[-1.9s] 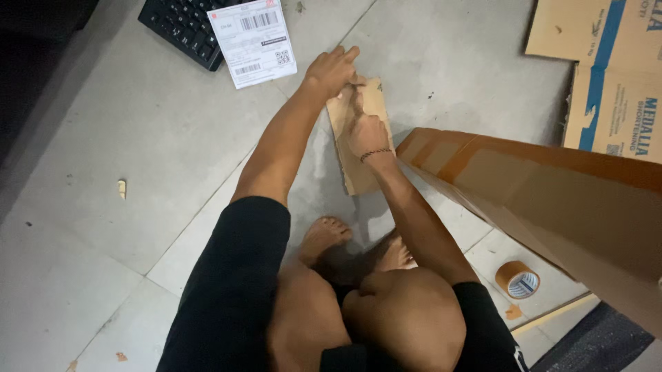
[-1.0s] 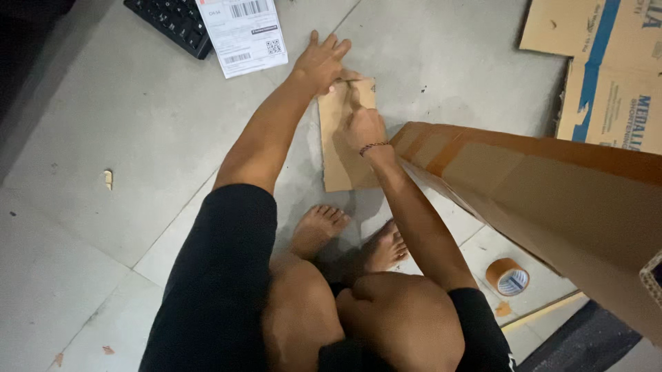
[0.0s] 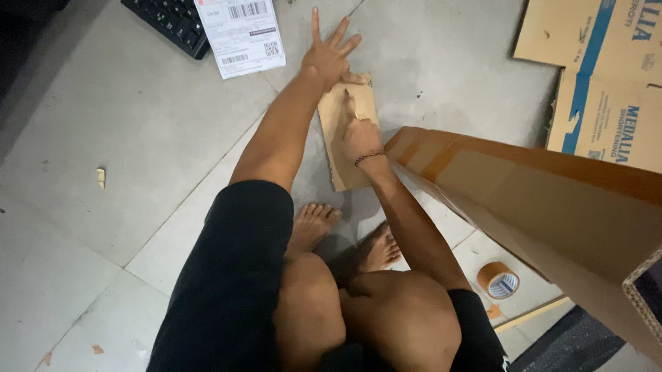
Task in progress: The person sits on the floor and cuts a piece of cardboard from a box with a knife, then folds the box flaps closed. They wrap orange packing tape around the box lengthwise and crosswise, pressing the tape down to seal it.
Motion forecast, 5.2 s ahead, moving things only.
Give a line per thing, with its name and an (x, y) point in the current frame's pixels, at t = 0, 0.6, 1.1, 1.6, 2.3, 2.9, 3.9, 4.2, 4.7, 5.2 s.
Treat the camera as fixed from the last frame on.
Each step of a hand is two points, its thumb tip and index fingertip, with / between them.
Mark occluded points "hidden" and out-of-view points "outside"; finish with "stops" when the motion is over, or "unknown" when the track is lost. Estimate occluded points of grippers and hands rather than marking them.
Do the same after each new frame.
rectangular cardboard piece: (340, 132) (342, 130) (347, 132) (349, 132) (340, 139) (316, 119) (346, 114) (346, 112) (339, 113) (345, 114)
yellow utility knife: (351, 107) (357, 137) (362, 158) (365, 171) (373, 167) (372, 138) (355, 124) (355, 128) (351, 126) (358, 132)
left hand: (339, 88)/(331, 81) (341, 90)/(334, 82) (361, 88)/(334, 81) (360, 89)/(333, 78) (322, 126)/(306, 90) (299, 98)/(294, 84) (338, 106)/(332, 104) (337, 104)/(332, 105) (329, 103)/(322, 103) (333, 106)/(326, 105)
right hand: (351, 129)/(355, 90) (356, 159)/(359, 141) (359, 177)/(363, 176) (363, 192)/(363, 162) (361, 179)/(383, 157) (371, 155)/(362, 163) (354, 149)/(354, 141) (353, 152)/(354, 146) (352, 150)/(351, 147) (360, 158)/(358, 148)

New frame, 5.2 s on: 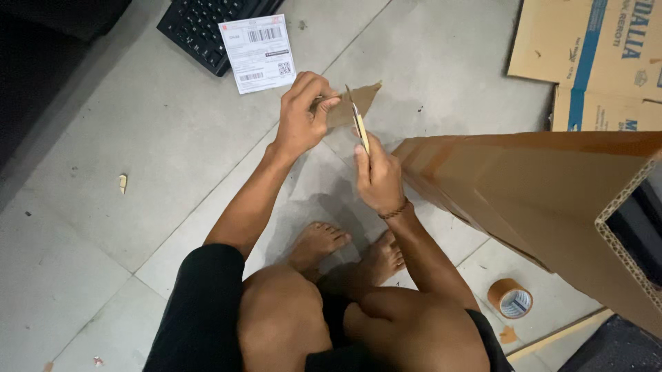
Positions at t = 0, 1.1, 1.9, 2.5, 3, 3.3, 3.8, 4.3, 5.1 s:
rectangular cardboard piece: (346, 106) (347, 95) (350, 84) (345, 77) (348, 91) (351, 88) (361, 78) (362, 60) (370, 78)
yellow utility knife: (359, 125) (355, 119) (355, 108) (350, 106) (347, 115) (363, 102) (372, 108) (376, 87) (381, 104)
left hand: (335, 99)/(329, 97) (334, 97)/(327, 94) (336, 80)/(330, 81) (331, 72)/(327, 72) (334, 82)/(327, 80) (344, 78)/(336, 69) (358, 78)/(353, 69) (359, 58)/(357, 45) (364, 59)/(357, 51)
right hand: (361, 149)/(359, 141) (354, 141)/(357, 143) (353, 130)/(359, 132) (346, 125)/(353, 126) (345, 131)/(349, 131) (356, 121)/(360, 125) (364, 127)/(365, 133) (370, 111)/(372, 116) (371, 131)/(372, 136)

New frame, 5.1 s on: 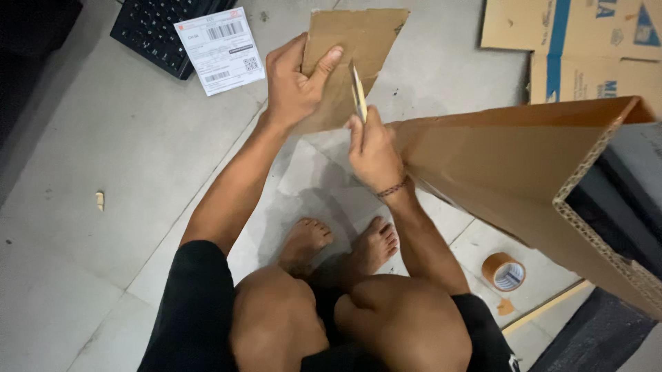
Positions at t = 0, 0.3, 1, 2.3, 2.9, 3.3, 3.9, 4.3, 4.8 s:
rectangular cardboard piece: (343, 68) (340, 70) (336, 72) (329, 74) (275, 59) (297, 129) (347, 91) (350, 89) (353, 88)
yellow utility knife: (359, 94) (354, 101) (351, 119) (348, 128) (345, 162) (356, 89) (341, 123) (338, 111) (334, 110)
left hand: (336, 49)/(328, 41) (334, 54)/(332, 44) (325, 34)/(325, 31) (317, 33)/(323, 36) (259, 14)/(265, 15) (317, 115)/(306, 104) (308, 106)/(312, 94) (308, 101)/(312, 91) (311, 102)/(310, 97)
right hand: (351, 122)/(353, 127) (349, 122)/(350, 126) (349, 139)/(355, 142) (344, 148)/(350, 149) (344, 174)/(344, 173) (337, 103)/(355, 82) (340, 140)/(337, 131) (338, 129)/(338, 120) (334, 128)/(338, 118)

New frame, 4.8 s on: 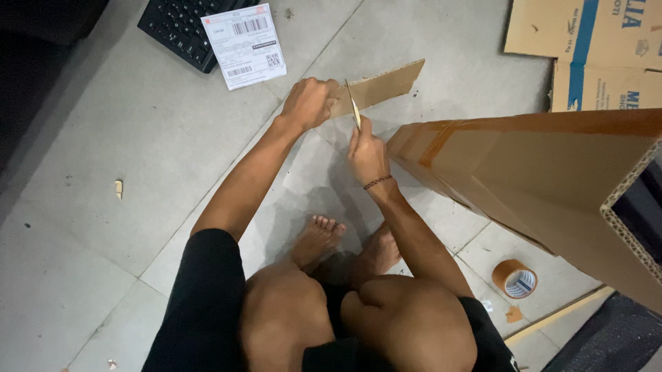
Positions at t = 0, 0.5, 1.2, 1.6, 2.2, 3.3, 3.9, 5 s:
rectangular cardboard piece: (374, 90) (377, 94) (378, 92) (380, 95) (328, 71) (218, 37) (491, 314) (609, 258)
L-shaped cardboard offcut: hidden hidden hidden hidden hidden (356, 86) (403, 39) (403, 39)
yellow utility knife: (355, 111) (356, 110) (352, 115) (352, 118) (363, 151) hidden hidden hidden
left hand: (331, 102)/(331, 97) (333, 103)/(335, 99) (330, 105)/(341, 99) (332, 108)/(339, 98) (294, 110)/(281, 104) (257, 93)/(263, 87) (395, 284)/(501, 278) (519, 242)/(561, 175)
right hand: (354, 129)/(359, 119) (356, 130)/(361, 132) (353, 133)/(357, 134) (352, 134)/(357, 132) (352, 163)/(369, 138) (370, 89)/(358, 79) outside (605, 345)/(655, 307)

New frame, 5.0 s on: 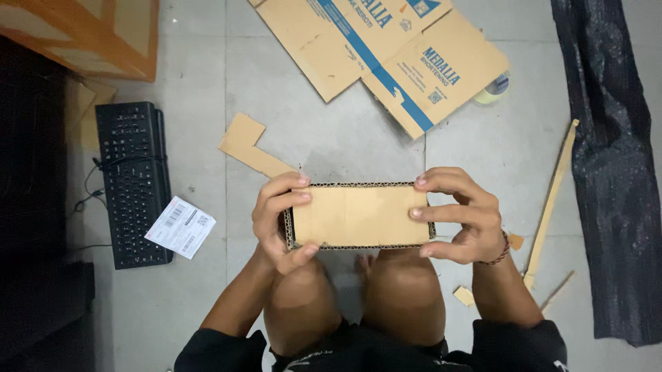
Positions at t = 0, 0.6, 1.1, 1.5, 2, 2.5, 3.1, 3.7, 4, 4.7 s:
rectangular cardboard piece: (359, 216) (358, 216) (365, 213) (363, 216) (372, 229) (373, 229) (360, 223) stops
orange packing tape roll: (478, 214) (478, 214) (478, 214) (478, 214) (478, 214) (476, 223) (494, 315) (385, 319) (368, 331) (314, 330)
left hand: (316, 243)/(305, 197) (320, 245)/(307, 187) (335, 249)/(352, 231) (334, 258)/(353, 236) (360, 270)/(394, 236) (359, 275)/(396, 238) outside/(447, 353) (398, 359)/(389, 366) (381, 370)/outside outside
right hand: (418, 254)/(417, 214) (412, 245)/(413, 212) (410, 239)/(409, 208) (503, 229)/(517, 199) (486, 209)/(497, 196) (455, 220)/(479, 204) (484, 359)/(527, 337) (407, 367)/(423, 354) outside/(399, 344) (364, 352)/(379, 332)

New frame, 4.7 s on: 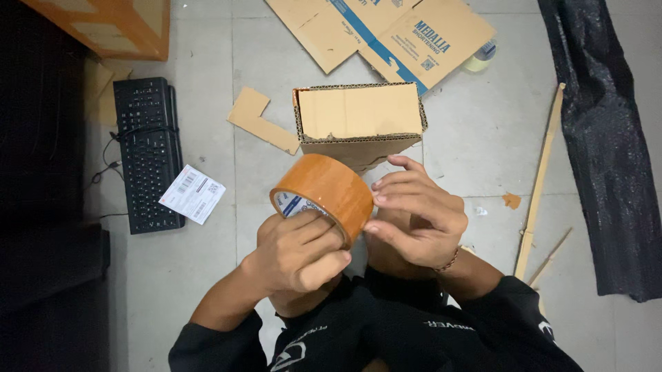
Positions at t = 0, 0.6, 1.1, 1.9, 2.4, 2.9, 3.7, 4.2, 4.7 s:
orange packing tape roll: (322, 198) (319, 209) (304, 195) (330, 193) (312, 174) (330, 212) (366, 176) (365, 152) (367, 166)
left hand: (345, 249)/(333, 254) (339, 257)/(335, 261) (345, 231)/(316, 255) (355, 232)/(329, 255) (350, 214)/(318, 232) (351, 237)/(336, 201) (389, 213)/(404, 193) (392, 195)/(400, 184) (395, 198)/(398, 193)
right hand: (366, 226)/(379, 200) (376, 213)/(382, 213) (375, 200)/(381, 189) (376, 182)/(391, 183) (375, 219)/(397, 155) (357, 229)/(370, 224) (362, 70)/(366, 71) (352, 82)/(355, 85) (357, 107)/(355, 110)

